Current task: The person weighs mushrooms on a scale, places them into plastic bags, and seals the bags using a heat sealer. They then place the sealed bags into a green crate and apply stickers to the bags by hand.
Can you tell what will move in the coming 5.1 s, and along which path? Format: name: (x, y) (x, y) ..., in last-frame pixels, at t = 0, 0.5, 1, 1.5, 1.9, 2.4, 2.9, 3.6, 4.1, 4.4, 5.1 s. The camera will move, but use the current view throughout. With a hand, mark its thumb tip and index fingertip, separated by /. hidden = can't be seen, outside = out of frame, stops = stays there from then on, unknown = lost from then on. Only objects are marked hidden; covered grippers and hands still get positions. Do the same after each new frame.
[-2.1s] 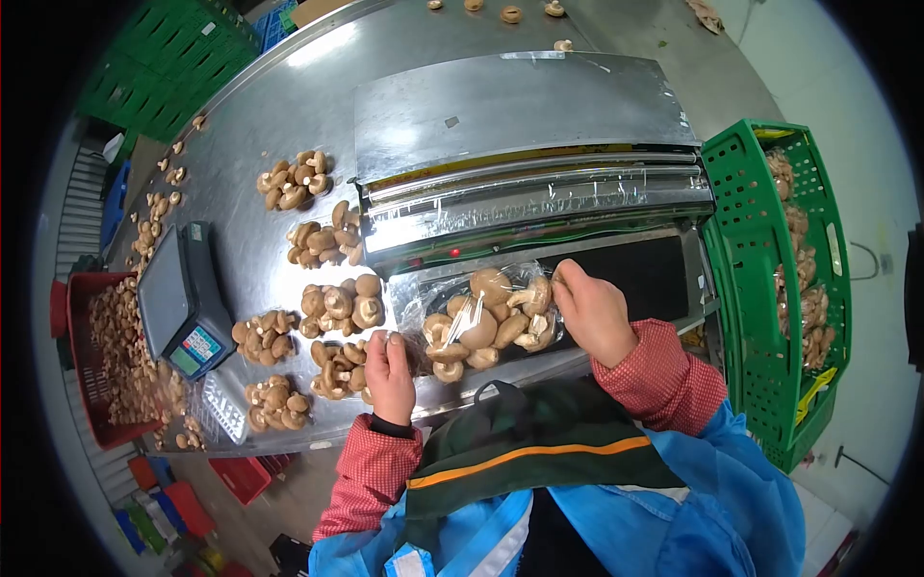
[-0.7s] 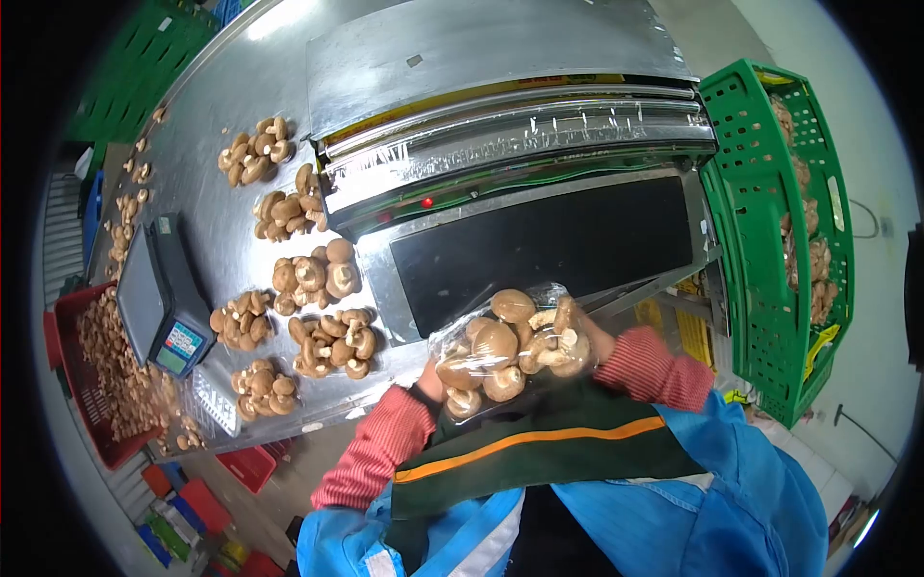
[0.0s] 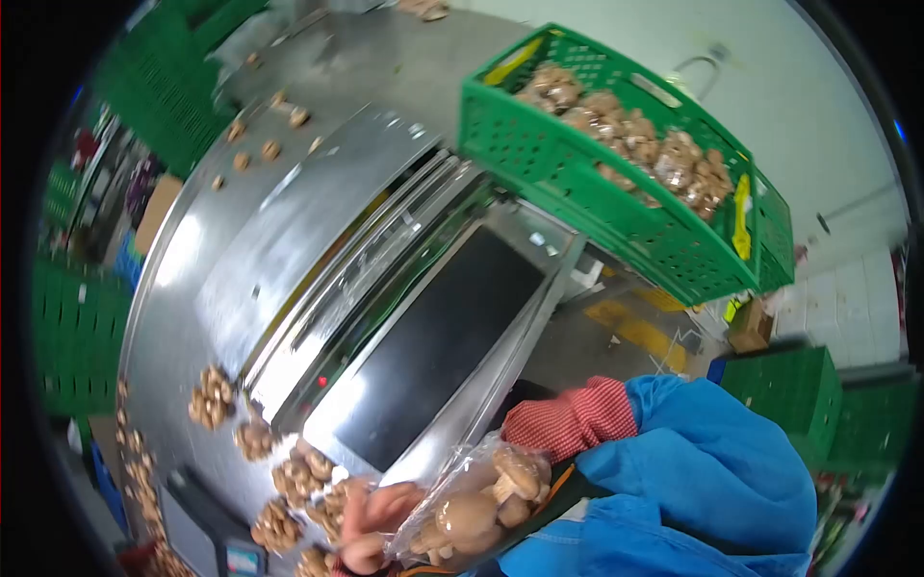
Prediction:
clear tray of shiitake mushrooms: (476, 505) (537, 302) (627, 178) hidden hidden hidden hidden hidden hidden hidden hidden
clear tray of shiitake mushrooms: (332, 511) (332, 511) (332, 511) (332, 511) (332, 511) (339, 521) (238, 341) (258, 264) (258, 264) (258, 264) (269, 290)
clear cling film: (368, 281) (368, 281) (368, 281) (368, 281) (368, 281) (368, 281) (368, 281) (368, 281) (334, 306) (244, 248) (311, 300)
left hand: (386, 536)/(392, 478) (528, 321)/(513, 293) (552, 270)/(554, 260) (408, 464)/(410, 452) (318, 537)/(315, 532) (318, 546)/(316, 541) (218, 399)/(218, 393) (237, 399)/(234, 373) (234, 390)/(235, 392) (106, 292)/(111, 285) (217, 322)/(225, 325)
right hand: (469, 471)/(460, 475) (625, 259)/(607, 227) (656, 153)/(651, 153) (551, 235)/(539, 229) (385, 503)/(391, 497) (368, 514)/(370, 509) (273, 296)/(278, 289) (381, 191)/(368, 181) (389, 227)/(390, 220) (248, 95)/(250, 100) (281, 215)/(286, 225)

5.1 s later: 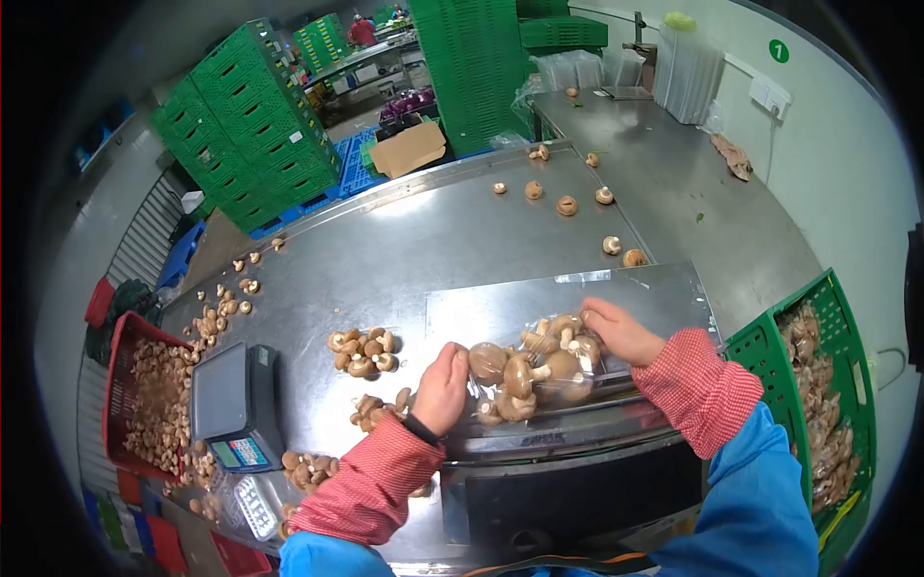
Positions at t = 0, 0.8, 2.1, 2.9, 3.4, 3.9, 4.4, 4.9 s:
clear tray of shiitake mushrooms: (531, 369) (554, 518) (547, 570) outside outside (842, 496) (830, 464) hidden
clear cling film: (531, 378) (577, 411) stops
left hand: (464, 353)/(464, 356) (485, 500)/(481, 499) (415, 561)/(422, 570) outside outside/(553, 565) (752, 543)/(753, 518) (667, 555)/(672, 539) (267, 520)/(268, 513)
right hand: (584, 316)/(577, 324) (627, 489)/(628, 486) (687, 525)/(683, 535) (550, 568)/(549, 573) (619, 556)/(586, 557) unknown

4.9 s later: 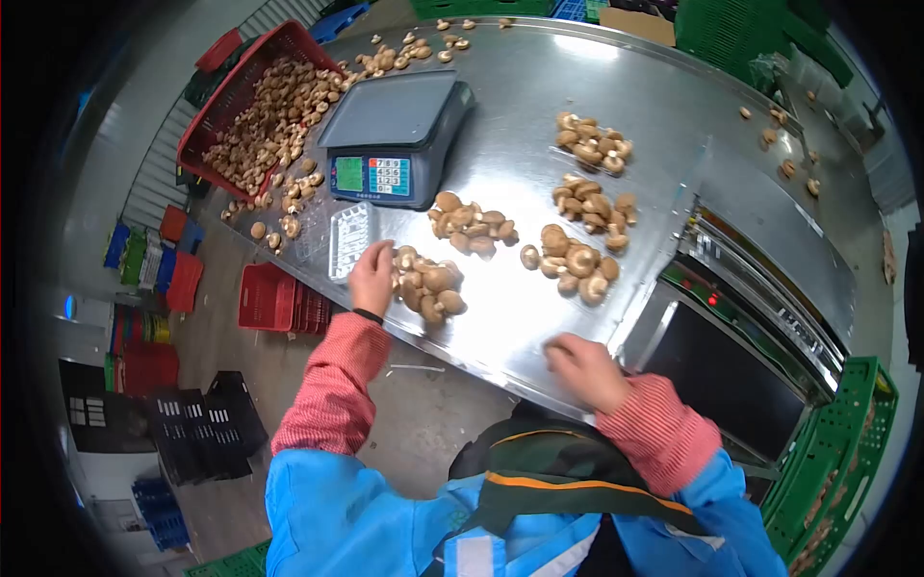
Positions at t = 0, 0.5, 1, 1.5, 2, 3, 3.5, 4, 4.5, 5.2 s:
clear tray of shiitake mushrooms: (426, 284) (423, 286) (483, 267) (785, 224) (785, 232) stops
clear cling film: (762, 303) (762, 303) (762, 303) (762, 303) (762, 303) (789, 200) (782, 234) (808, 244) (755, 236) (754, 231)
left hand: (386, 250)/(389, 244) (391, 270)/(394, 269) (434, 253)/(431, 260) (748, 190)/(742, 194) (722, 208)/(734, 202) (785, 76)/(781, 77) (757, 192)/(744, 193) (780, 155)/(779, 155) (747, 183)/(750, 186) (756, 169)/(748, 169)
right hand: (552, 355)/(551, 351) (468, 304)/(475, 310) (538, 290)/(547, 290) (819, 267)/(821, 269) (840, 320)/(845, 308) (882, 220)/(878, 221) (877, 231)/(875, 232) (910, 282)/(911, 277) (823, 227)/(823, 228) (815, 232)/(814, 234)

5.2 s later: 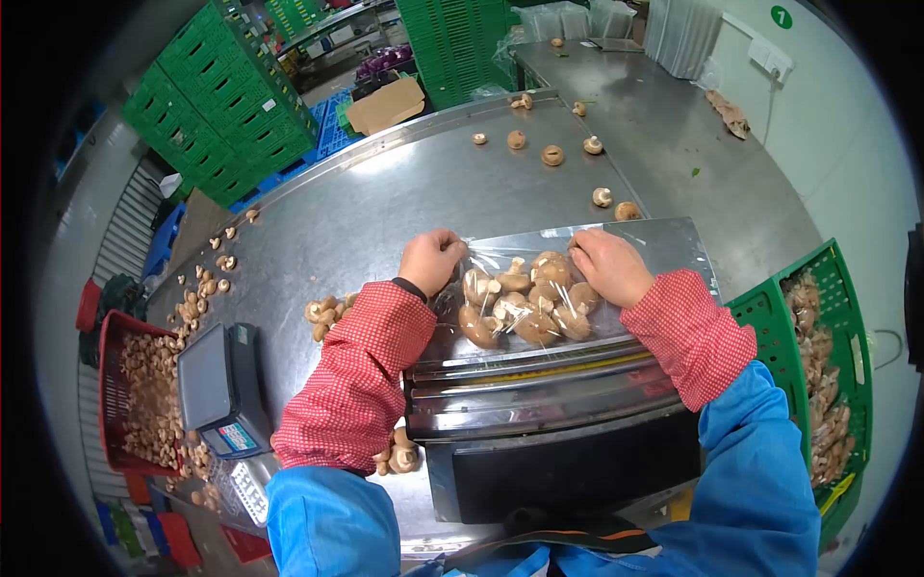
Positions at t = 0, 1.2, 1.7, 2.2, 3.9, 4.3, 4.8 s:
clear tray of shiitake mushrooms: (527, 300) (540, 346) (549, 489) (543, 488) outside outside outside
clear cling film: (523, 288) (536, 347) (570, 399) (574, 382) stops
left hand: (464, 246)/(459, 250) (460, 298)/(461, 313) (466, 451)/(485, 463) (462, 476)/(467, 486) (534, 569)/(531, 560) (496, 560)/(533, 539) outside/(512, 551)
right hand: (575, 252)/(579, 249) (616, 294)/(602, 301) (632, 431)/(619, 441) (629, 475)/(629, 474) outside outside (598, 569)/(597, 542)

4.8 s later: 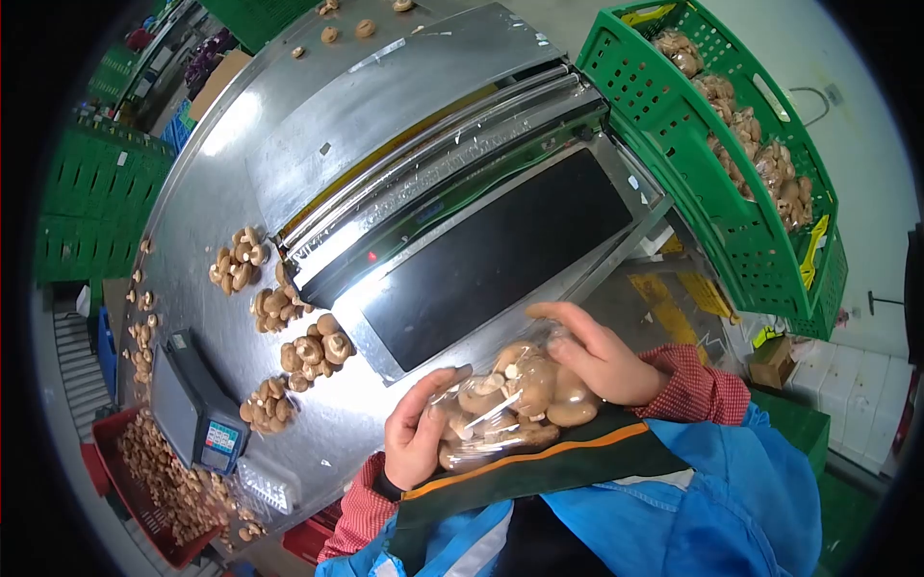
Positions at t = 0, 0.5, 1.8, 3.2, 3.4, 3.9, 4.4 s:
clear tray of shiitake mushrooms: (513, 402) (500, 322) (776, 248) (835, 281) stops
sheet of green and white stickers: hidden hidden (850, 222) (833, 239) (861, 290) (839, 380) (829, 374)
left hand: (443, 408)/(444, 367) (402, 337)/(446, 313) (678, 244)/(678, 241) (865, 271)/(853, 283) (856, 285)/(859, 264) (829, 338)/(838, 324) (834, 335)/(828, 331)
right hand: (551, 345)/(535, 315) (597, 223)/(537, 259) (794, 251)/(793, 256) (831, 259)/(831, 263) (861, 323)/(863, 320) (840, 399)/(842, 397) (831, 383)/(833, 376)

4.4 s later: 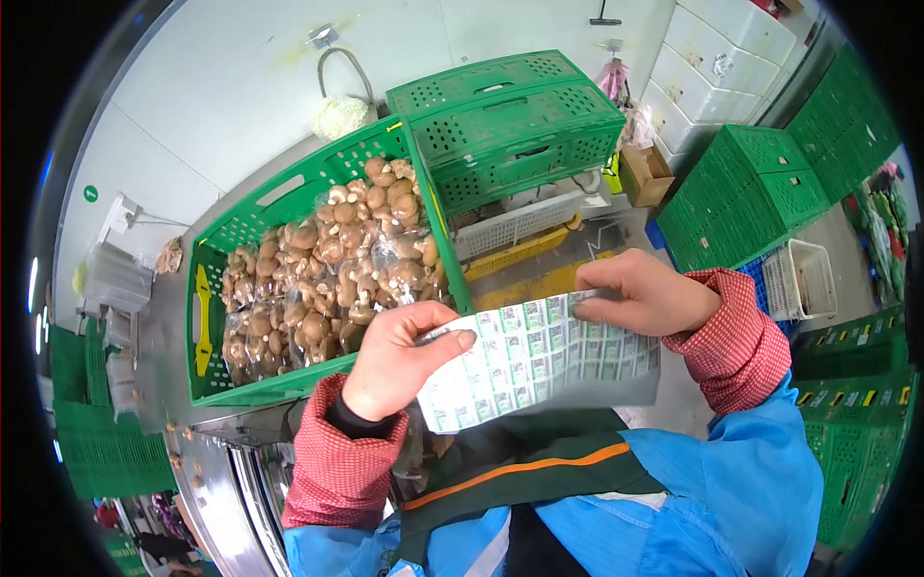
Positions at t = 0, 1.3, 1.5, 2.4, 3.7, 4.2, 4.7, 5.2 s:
sheet of green and white stickers: (537, 361) (368, 324) (355, 323) (329, 319) (306, 325) (286, 329) (279, 359) (272, 415)
left hand: (469, 338)/(468, 337) (308, 334)/(311, 340) (307, 332)/(307, 336) (278, 334)/(281, 340) (267, 330)/(270, 337) (249, 345)/(254, 350) (233, 374)/(228, 363) (216, 415)/(226, 407)
right hand: (584, 319)/(581, 299) (346, 196)/(352, 184) (360, 275)/(354, 267) (303, 223)/(303, 211) (276, 301)/(270, 292) (266, 239)/(269, 227) (250, 338)/(255, 327) (222, 385)/(217, 378)

